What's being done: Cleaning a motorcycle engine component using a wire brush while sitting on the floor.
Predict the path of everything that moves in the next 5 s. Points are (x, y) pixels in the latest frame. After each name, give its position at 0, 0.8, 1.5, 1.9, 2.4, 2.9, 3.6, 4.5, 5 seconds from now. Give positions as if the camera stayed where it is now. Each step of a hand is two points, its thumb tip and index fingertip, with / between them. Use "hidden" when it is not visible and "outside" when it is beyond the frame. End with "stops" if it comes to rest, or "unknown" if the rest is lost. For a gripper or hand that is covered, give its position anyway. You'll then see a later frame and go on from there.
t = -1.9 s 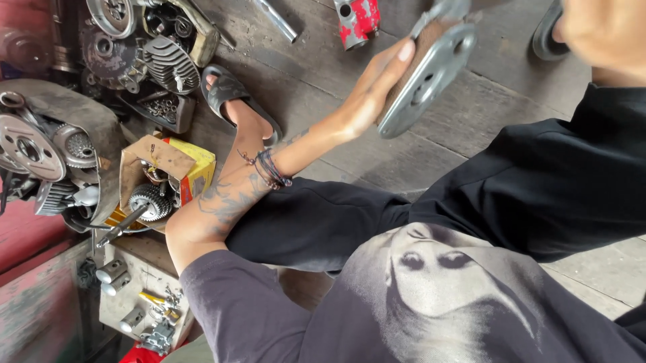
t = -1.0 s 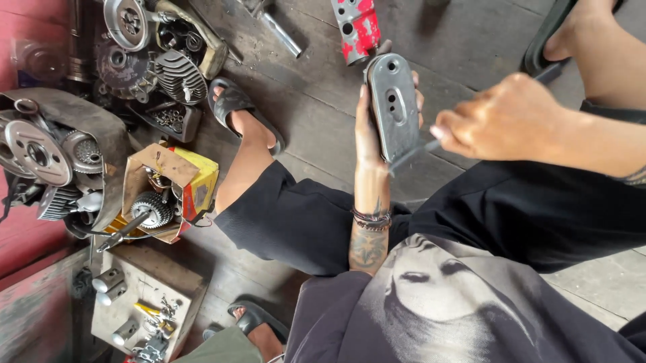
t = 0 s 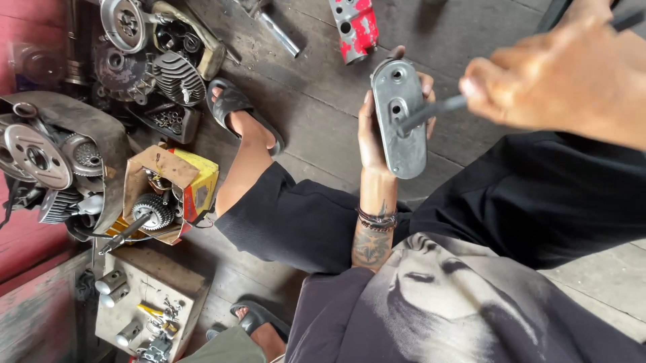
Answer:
oval grey air filter: (400, 118) (410, 120) (419, 123) (425, 120) (423, 123) (424, 121) (426, 122) (436, 124) (438, 127)
dark-handled wire brush: (459, 102) (465, 80) (460, 99) (442, 167) (460, 122) (469, 109) outside (488, 72) (489, 68)
left hand: (367, 90)/(396, 50) (384, 93)/(400, 55) (409, 96)/(416, 64) (420, 100)/(428, 67) (417, 102)/(426, 68) (411, 95)/(434, 60) (411, 96)/(432, 63) (416, 95)/(440, 56) (417, 92)/(444, 54)
right hand: (468, 88)/(502, 96) (479, 44)/(500, 60) (477, 54)/(503, 68) (450, 119)/(477, 119) (475, 88)/(502, 97) (488, 67)/(519, 79) (527, 68)/(549, 72) (495, 28)/(528, 39) (509, 9)/(524, 35)

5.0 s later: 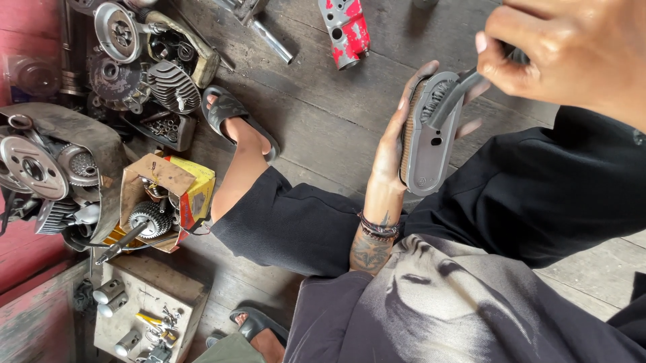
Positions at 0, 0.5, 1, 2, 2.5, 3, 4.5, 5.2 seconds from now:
oval grey air filter: (429, 133) (430, 132) (421, 138) (418, 131) (417, 130) (417, 123) (418, 125) (394, 119)
dark-handled wire brush: (476, 75) (461, 94) (438, 162) (440, 162) (439, 108) (427, 137) (464, 145) (460, 131)
left hand: (408, 99)/(433, 62) (412, 98)/(432, 63) (417, 102)/(435, 69) (393, 101)/(408, 64) (388, 101)/(407, 63) (397, 100)/(404, 61) (387, 99)/(403, 61) (360, 99)/(376, 61)
right hand: (493, 19)/(509, 43) (464, 53)/(485, 73) (434, 92)/(459, 105) (435, 100)/(457, 112) (429, 72)/(480, 83) (424, 98)/(470, 104) (447, 104)/(489, 98) (447, 95)/(496, 105)

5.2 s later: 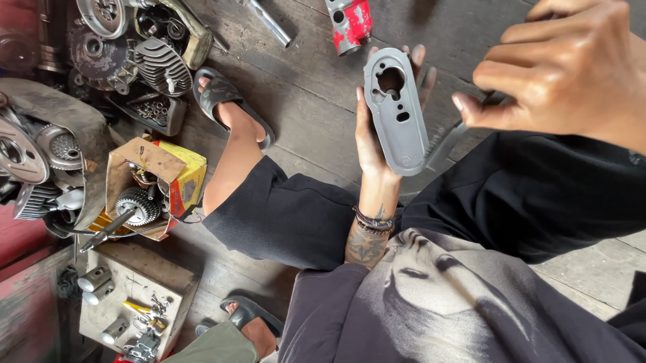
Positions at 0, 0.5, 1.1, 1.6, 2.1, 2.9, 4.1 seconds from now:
oval grey air filter: (395, 111) (397, 114) (415, 126) (441, 131) (442, 132) (436, 134) (437, 129)
dark-handled wire brush: (464, 125) (456, 140) (469, 120) (485, 66) (472, 91) (477, 105) (501, 69)
left hand: (360, 89)/(378, 49) (363, 90)/(379, 50) (383, 93)/(412, 50) (413, 99)/(440, 50) (416, 104)/(435, 53) (411, 105)/(431, 43) (411, 103)/(430, 41)
right hand: (452, 87)/(503, 99) (443, 101)/(487, 101) (469, 63)/(521, 77) (500, 8)/(535, 22) (483, 35)/(523, 57) (484, 41)/(545, 66) (512, 21)/(549, 43)

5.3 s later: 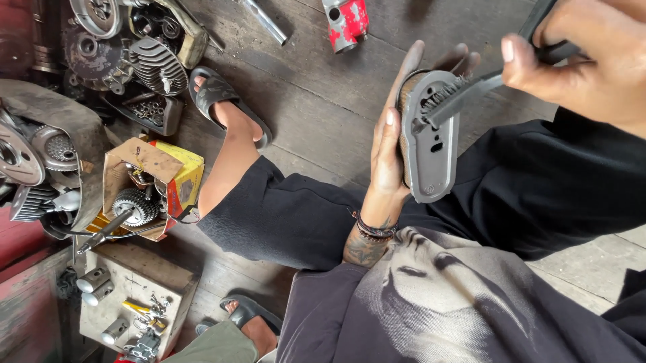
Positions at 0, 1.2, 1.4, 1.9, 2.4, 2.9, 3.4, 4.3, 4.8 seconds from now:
dark-handled wire brush: (497, 80) (483, 82) (471, 102) (487, 84) (494, 71) (488, 72) (472, 137) (468, 111) (478, 133)
left hand: (396, 109)/(420, 44) (399, 106)/(407, 43) (400, 106)/(409, 45) (405, 106)/(412, 45) (395, 108)/(407, 43) (389, 106)/(405, 44) (385, 107)/(415, 47) (400, 106)/(426, 47) (407, 107)/(436, 48)
right hand: (493, 48)/(544, 63) (474, 44)/(537, 61) (466, 74)/(539, 81) (468, 84)/(516, 71) (467, 76)/(518, 66) (466, 81)/(514, 66) (452, 121)/(510, 118) (452, 103)/(496, 92) (440, 134)/(483, 120)

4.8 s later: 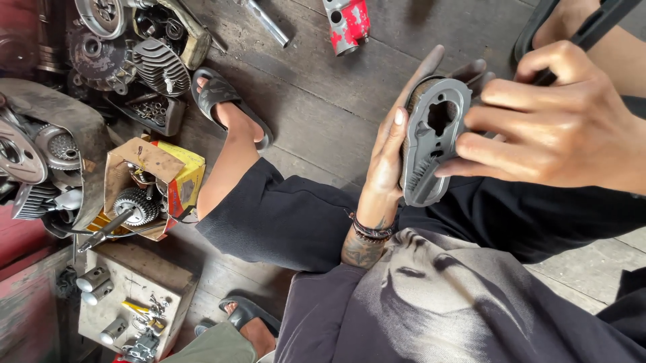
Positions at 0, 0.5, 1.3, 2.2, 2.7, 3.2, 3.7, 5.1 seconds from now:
oval grey air filter: (433, 139) (396, 128) (376, 127) (385, 123) (393, 117) (447, 131) (452, 140) (435, 137)
dark-handled wire brush: (476, 135) (450, 135) (505, 95) (532, 57) (526, 59) (519, 61) (485, 80) (477, 82)
left hand: (405, 110)/(434, 51) (351, 110)/(366, 52) (331, 105)/(340, 56) (346, 99)/(355, 49) (355, 89)/(370, 43) (421, 86)/(451, 45) (429, 103)/(453, 79) (406, 103)/(434, 61)
right hand: (439, 136)/(482, 122) (439, 136)/(470, 119) (538, 107)/(499, 49) (583, 16)/(560, 37) unknown

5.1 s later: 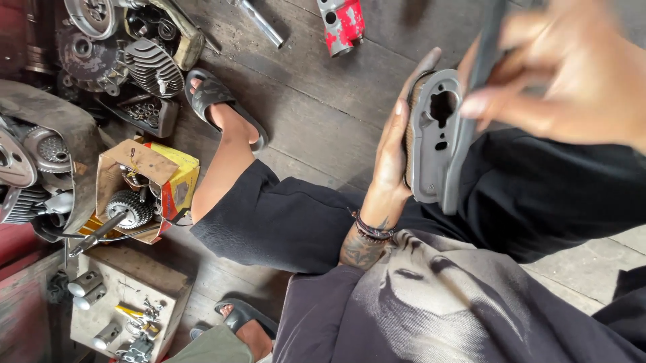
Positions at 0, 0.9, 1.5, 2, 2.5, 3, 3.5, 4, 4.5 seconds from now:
oval grey air filter: (434, 136) (439, 138) (441, 140) (413, 128) (401, 123) (406, 126) (416, 131) (409, 134) (413, 171)
dark-handled wire brush: (476, 81) (458, 94) (476, 92) (512, 99) (523, 94) (514, 73) (521, 118) (516, 120) (509, 131)
left hand: (405, 101)/(433, 60) (409, 102)/(438, 69) (414, 104)/(442, 61) (380, 94)/(405, 52) (370, 92)/(399, 47) (375, 93)/(407, 46) (384, 93)/(421, 47) (368, 100)/(412, 45) (364, 142)/(411, 84)
right hand: (478, 111)/(472, 79) (467, 131)/(457, 14) (477, 121)/(479, 5) (526, 69)/(521, 42) (527, 99)/(555, 28) (537, 82)/(546, 42) (535, 120)/(536, 107) (540, 124)/(539, 112) (534, 137)/(532, 122)

